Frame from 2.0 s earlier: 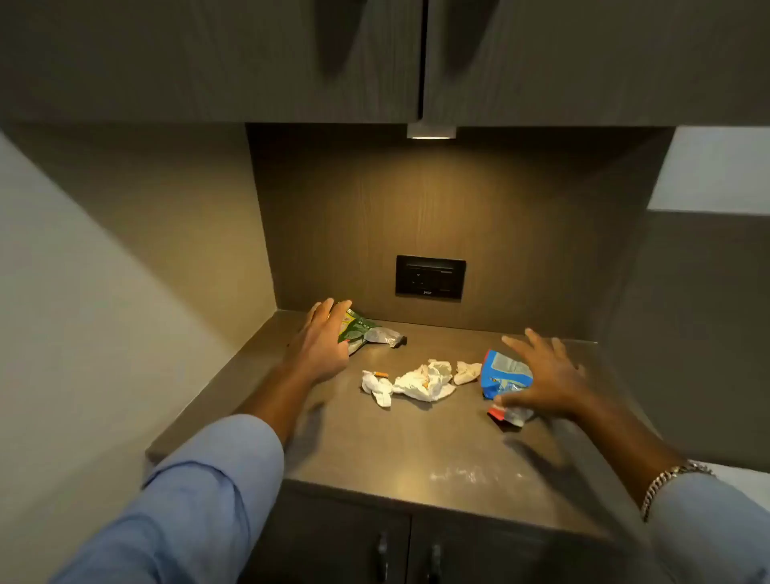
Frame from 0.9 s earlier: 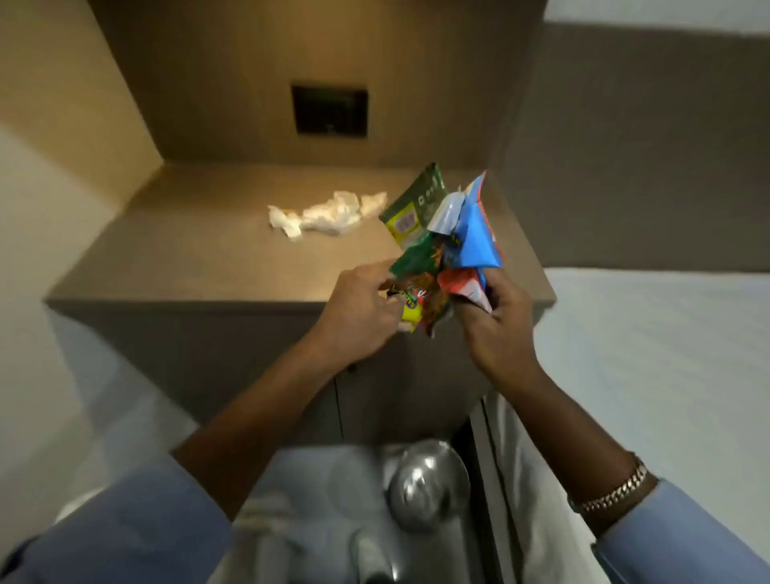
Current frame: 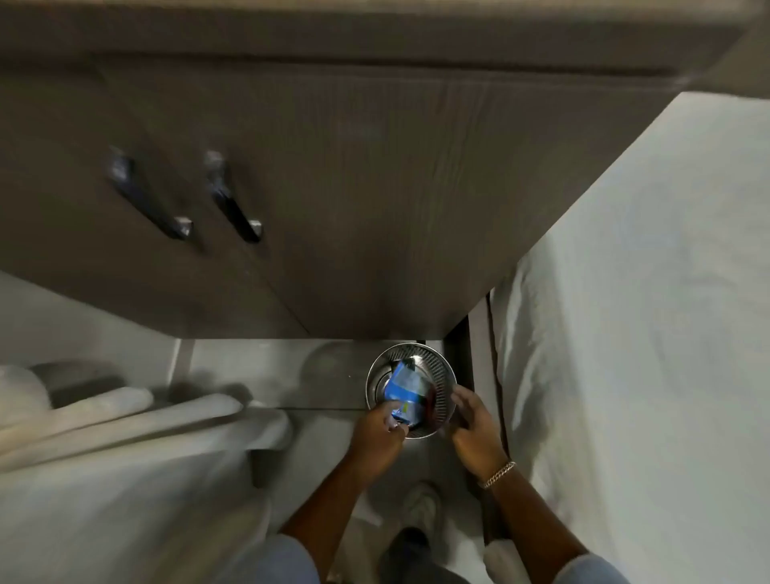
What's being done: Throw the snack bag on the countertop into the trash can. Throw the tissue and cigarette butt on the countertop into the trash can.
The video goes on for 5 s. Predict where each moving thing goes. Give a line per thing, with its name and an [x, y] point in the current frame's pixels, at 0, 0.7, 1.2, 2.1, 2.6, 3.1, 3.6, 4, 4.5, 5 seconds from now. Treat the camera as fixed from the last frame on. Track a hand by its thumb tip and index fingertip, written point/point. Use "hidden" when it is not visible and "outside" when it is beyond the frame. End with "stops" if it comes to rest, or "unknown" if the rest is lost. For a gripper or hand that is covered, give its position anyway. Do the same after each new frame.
blue snack bag: [407, 393] hidden hidden [385, 381] stops
crumpled white tissue: outside outside outside [444, 373] [416, 397] hidden hidden hidden hidden [404, 422]
orange cigarette butt: outside outside outside outside outside outside outside outside [456, 356] hidden
left hand: [406, 426]/[405, 410] outside outside [413, 395]/[432, 373] [415, 410]/[403, 390] [382, 276]/[393, 244] outside outside [411, 368]/[425, 362] [192, 577]/[206, 550]
right hand: [447, 436]/[451, 396] outside outside [441, 364]/[434, 345] [436, 376]/[437, 366] [422, 280]/[416, 265] outside outside [510, 291]/[448, 321] [414, 493]/[398, 501]

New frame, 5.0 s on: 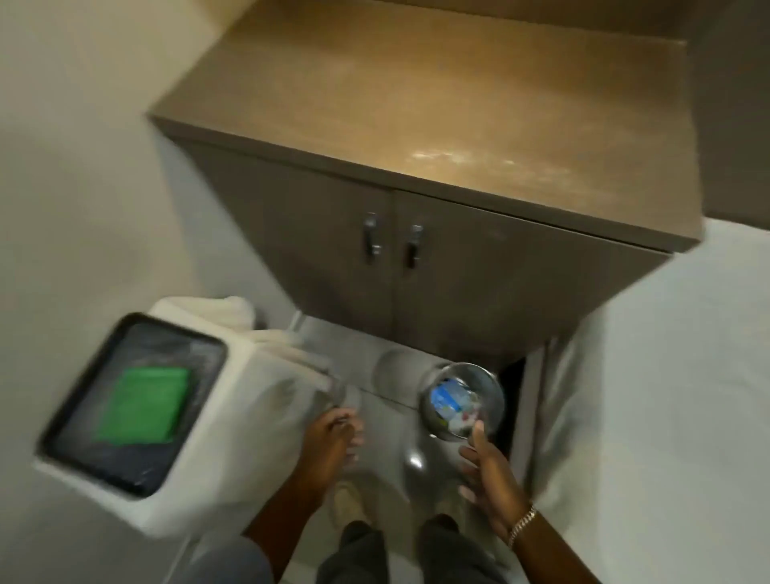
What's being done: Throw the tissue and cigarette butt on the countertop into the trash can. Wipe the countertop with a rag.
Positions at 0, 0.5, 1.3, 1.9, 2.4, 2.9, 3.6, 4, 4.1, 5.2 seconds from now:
green rag: [144, 406] [122, 410] [441, 403] [500, 349] [601, 118] [583, 122] [530, 88] [430, 155] [480, 162] [420, 373]
perforated metal trash can: [462, 403] [462, 403] [462, 403] [454, 384] [444, 326] [432, 304] [396, 292] [424, 297] [442, 300] [447, 368]
left hand: [355, 424]/[359, 417] [119, 434]/[93, 430] [428, 379]/[440, 384] [423, 389]/[420, 385] [391, 326]/[396, 337] [369, 294]/[374, 304] [337, 281]/[343, 283] [363, 291]/[366, 299] [381, 297]/[386, 306] [410, 386]/[416, 385]
right hand: [472, 425]/[457, 436] [142, 404]/[149, 371] [457, 428]/[449, 387] [503, 366]/[502, 336] [602, 152]/[593, 118] [605, 172]/[590, 111] [535, 118]/[533, 86] [445, 131]/[430, 144] [499, 137]/[487, 155] [425, 377]/[424, 366]

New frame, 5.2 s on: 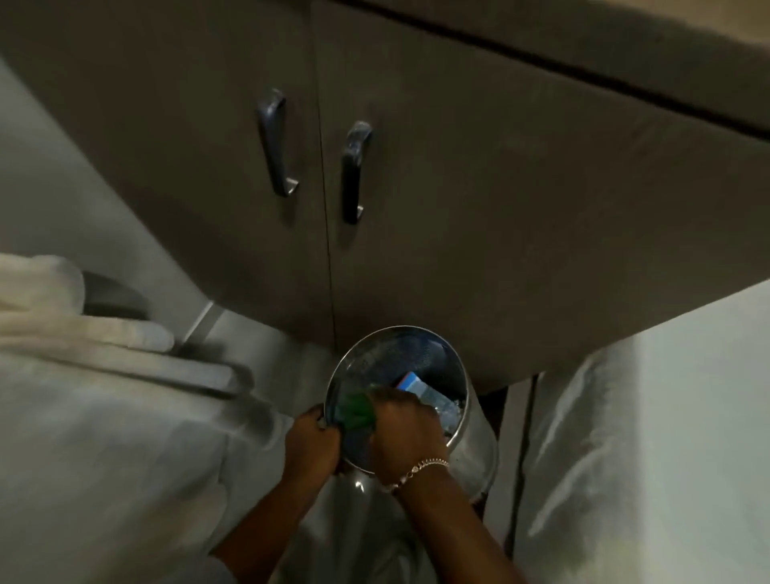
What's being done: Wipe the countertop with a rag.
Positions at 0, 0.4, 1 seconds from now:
green rag: [357, 412] [364, 427] [388, 477]
perforated metal trash can: [403, 403] [380, 433] [385, 453]
left hand: [340, 429]/[350, 428] [323, 460]/[331, 445] [339, 487]/[333, 476]
right hand: [365, 418]/[365, 398] [375, 465]/[364, 417] [401, 499]/[391, 477]

